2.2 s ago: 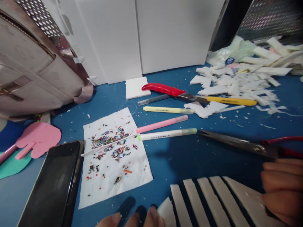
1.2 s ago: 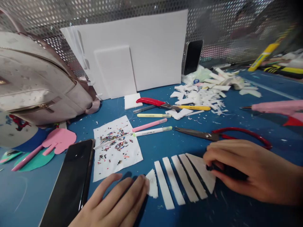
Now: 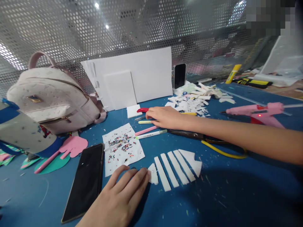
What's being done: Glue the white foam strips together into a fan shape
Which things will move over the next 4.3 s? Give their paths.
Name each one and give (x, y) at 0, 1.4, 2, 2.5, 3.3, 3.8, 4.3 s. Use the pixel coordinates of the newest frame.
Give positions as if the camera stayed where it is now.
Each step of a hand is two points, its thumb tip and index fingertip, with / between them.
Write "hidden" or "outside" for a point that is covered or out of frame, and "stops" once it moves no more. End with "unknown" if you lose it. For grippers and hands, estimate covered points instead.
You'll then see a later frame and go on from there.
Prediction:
left hand: (144, 196)/(152, 175) (146, 198)/(151, 176) (141, 196)/(151, 176) (143, 199)/(151, 176) (143, 196)/(151, 176) (137, 193)/(152, 176) (143, 199)/(152, 175)
right hand: (153, 121)/(149, 121) (166, 190)/(156, 160) (165, 175)/(162, 170) (165, 176)/(161, 175) (166, 161)/(164, 163) (193, 155)/(192, 157) (252, 123)/(260, 122)

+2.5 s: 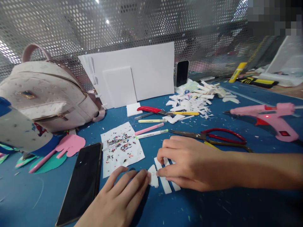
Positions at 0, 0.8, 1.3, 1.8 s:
left hand: (142, 203)/(151, 178) (142, 200)/(151, 179) (137, 197)/(152, 178) (143, 204)/(152, 178)
right hand: (166, 179)/(161, 178) (168, 164)/(166, 166) (197, 157)/(195, 159) (256, 124)/(265, 123)

